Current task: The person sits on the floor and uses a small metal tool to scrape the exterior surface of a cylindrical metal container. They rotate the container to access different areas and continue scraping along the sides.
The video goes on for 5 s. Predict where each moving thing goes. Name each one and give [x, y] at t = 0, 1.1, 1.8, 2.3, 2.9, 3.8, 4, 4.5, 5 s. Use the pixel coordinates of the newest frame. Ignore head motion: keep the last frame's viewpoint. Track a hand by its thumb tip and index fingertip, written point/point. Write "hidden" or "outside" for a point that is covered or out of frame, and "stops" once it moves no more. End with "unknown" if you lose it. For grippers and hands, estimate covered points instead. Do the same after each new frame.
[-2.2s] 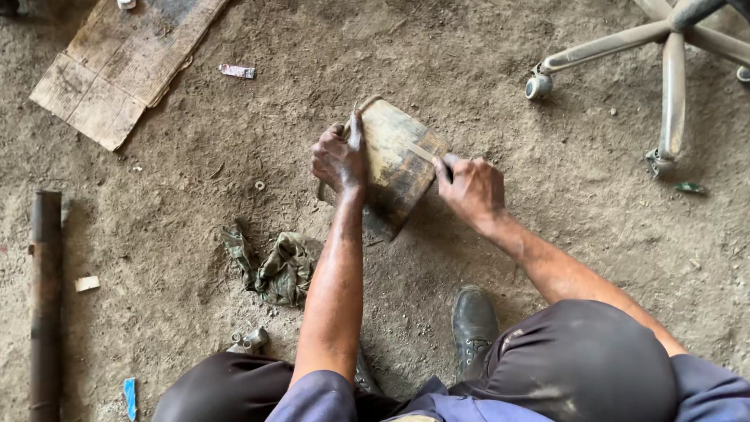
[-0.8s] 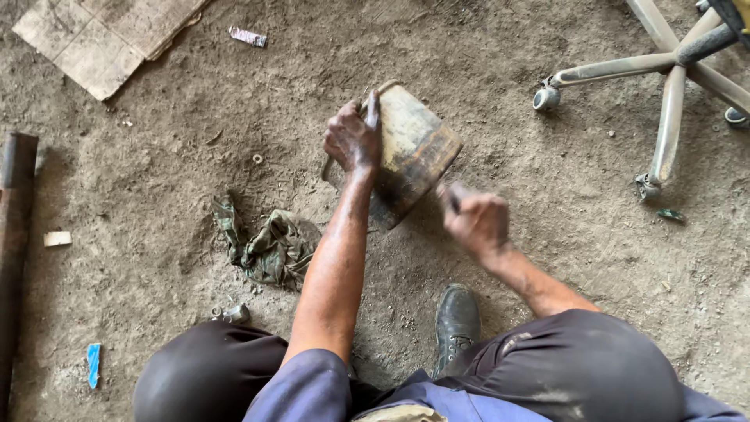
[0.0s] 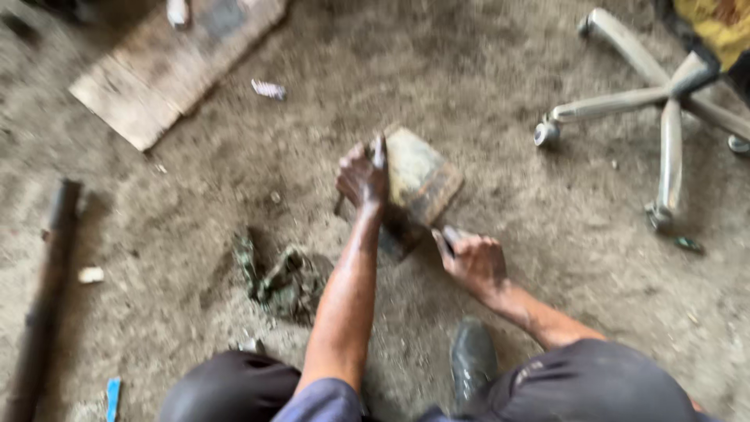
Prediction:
grimy cylindrical metal container: [404, 189] [407, 186] [390, 195] [399, 184] [400, 181] [403, 179] [403, 181] [409, 185] [408, 186]
metal scraper knife with purple handle: [445, 241] [447, 231] [459, 199] [460, 222] [457, 224] [465, 204] [455, 215] [479, 214] [472, 216]
left hand: [379, 133]/[367, 147] [376, 134]/[365, 152] [371, 137]/[366, 155] [366, 144]/[364, 162] [358, 145]/[354, 172] [359, 142]/[355, 170] [359, 144]/[355, 172] [368, 142]/[363, 172] [371, 140]/[369, 169]
right hand: [438, 228]/[452, 236] [442, 225]/[451, 225] [454, 195]/[459, 207] [459, 222]/[459, 215] [454, 222]/[447, 206] [460, 207]/[453, 208] [456, 215]/[452, 209] [475, 212]/[475, 213] [473, 216]/[473, 223]

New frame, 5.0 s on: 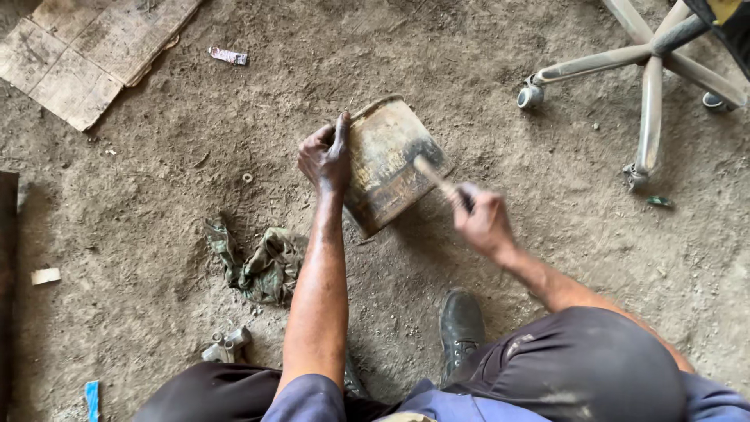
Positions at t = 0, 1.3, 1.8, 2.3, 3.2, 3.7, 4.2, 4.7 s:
grimy cylindrical metal container: [384, 164] [383, 168] [389, 177] [390, 182] [396, 179] [398, 177] stops
metal scraper knife with purple handle: [454, 192] [451, 171] [441, 200] [427, 175] [444, 178] [446, 164] [443, 163] [438, 130]
left hand: [340, 115]/[341, 147] [355, 113]/[355, 128] [380, 117]/[374, 131] [365, 112]/[373, 128] [354, 112]/[371, 141] [360, 111]/[370, 143] [362, 108]/[372, 134] [363, 112]/[371, 141]
right hand: [454, 192]/[455, 199] [450, 178]/[445, 170] [429, 191]/[427, 202] [411, 164]/[430, 186] [426, 173]/[434, 191] [431, 157]/[436, 175] [422, 155]/[430, 172] [417, 121]/[423, 138]

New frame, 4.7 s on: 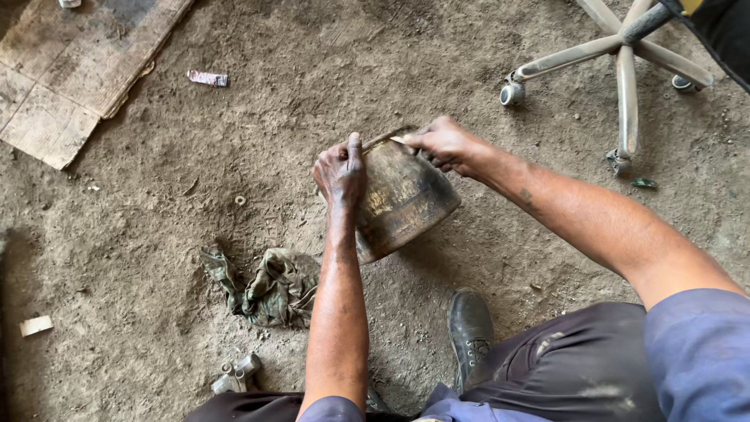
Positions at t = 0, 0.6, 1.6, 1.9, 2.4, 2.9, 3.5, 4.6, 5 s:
metal scraper knife with purple handle: [427, 148] [434, 139] [434, 118] [422, 116] [430, 118] [422, 114] [426, 109] [421, 112] [418, 109]
left hand: [352, 132]/[359, 160] [351, 131]/[357, 159] [352, 131]/[358, 158] [351, 131]/[359, 158] [352, 132]/[361, 157] [353, 132]/[358, 160] [349, 131]/[359, 154] [328, 134]/[353, 139] [325, 134]/[349, 135]
right hand: [406, 140]/[412, 156] [414, 136]/[424, 153] [403, 121]/[410, 121] [392, 120]/[402, 123] [398, 131]/[410, 123] [388, 136]/[399, 123] [391, 126]/[403, 116] [382, 135]/[395, 122] [379, 134]/[396, 122]

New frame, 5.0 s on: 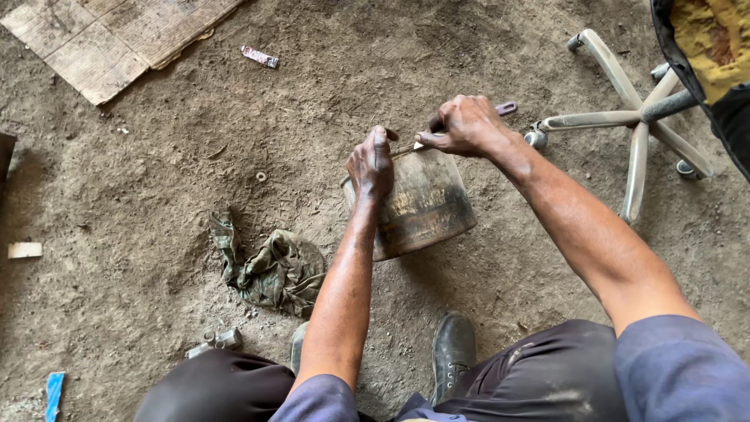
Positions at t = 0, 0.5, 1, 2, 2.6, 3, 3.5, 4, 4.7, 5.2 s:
metal scraper knife with purple handle: [461, 127] [461, 128] [464, 128] [465, 129] [474, 130] [477, 127] [468, 143] [453, 159] stops
left hand: [374, 130]/[391, 138] [376, 128]/[395, 140] [377, 128]/[395, 140] [380, 128]/[395, 140] [380, 128]/[397, 143] [378, 128]/[394, 143] [385, 128]/[394, 142] [395, 130]/[391, 144] [387, 124]/[396, 143] [375, 120]/[394, 139]
right hand: [421, 142]/[437, 135] [421, 140]/[438, 133] [423, 140]/[440, 135] [425, 138]/[441, 133] [435, 140]/[449, 135] [435, 133]/[446, 129] [434, 132]/[448, 146] [425, 143]/[436, 153] [432, 141]/[431, 139] [435, 142]/[432, 137]

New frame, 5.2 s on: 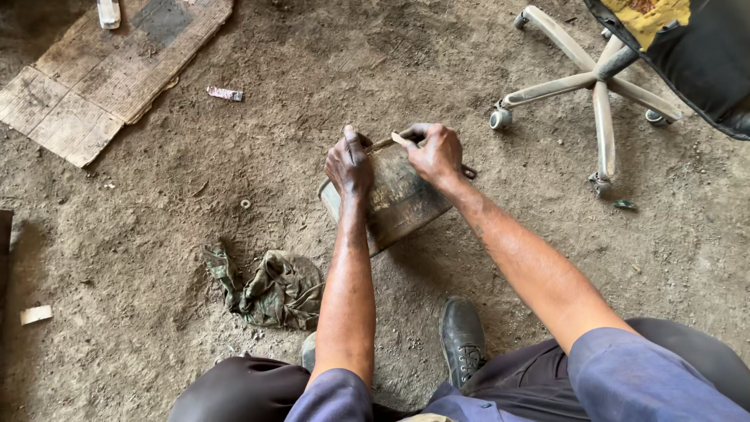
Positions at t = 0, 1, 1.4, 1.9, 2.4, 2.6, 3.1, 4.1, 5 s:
metal scraper knife with purple handle: [430, 155] [429, 148] [432, 148] [436, 155] [437, 155] [413, 160] [425, 157] [425, 157] [433, 150]
right hand: [407, 139]/[404, 135] [401, 135]/[396, 134] [399, 135]/[400, 136] [406, 144]/[410, 144] [399, 143]/[407, 142] [381, 151]/[385, 149] [397, 142]/[399, 142] [404, 143]/[401, 145] [396, 141]/[403, 142]

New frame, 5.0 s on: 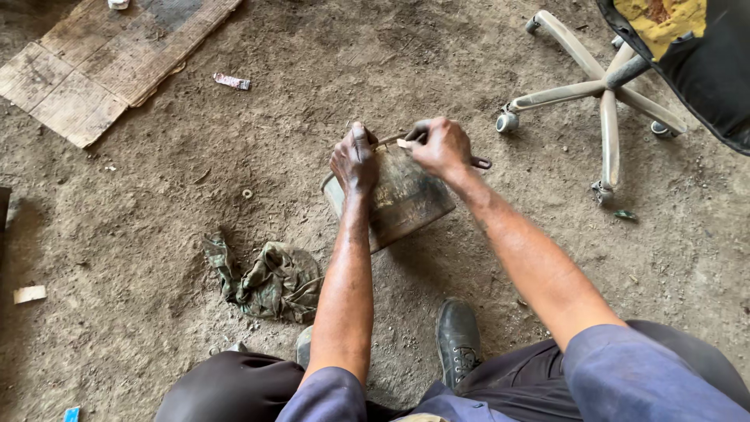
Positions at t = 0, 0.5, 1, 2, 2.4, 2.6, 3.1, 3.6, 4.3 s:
grimy cylindrical metal container: [390, 191] [390, 192] [399, 195] [394, 200] [395, 194] [394, 197] [391, 200] [393, 199] [402, 201]
metal scraper knife with purple handle: [441, 152] [443, 152] [445, 153] [429, 161] [446, 153] [429, 162] [421, 165] [430, 161] [448, 157]
left hand: [354, 125]/[373, 144] [353, 127]/[371, 143] [372, 123]/[379, 137] [373, 121]/[382, 136] [372, 120]/[381, 134] [374, 120]/[381, 136] [370, 123]/[378, 138] [369, 124]/[374, 138] [382, 130]/[383, 143]
right hand: [404, 141]/[410, 143] [411, 141]/[414, 142] [411, 146]/[417, 145] [403, 148]/[404, 148] [417, 140]/[420, 142] [394, 149]/[400, 149] [391, 153]/[393, 153] [398, 150]/[402, 146] [408, 148]/[419, 145]

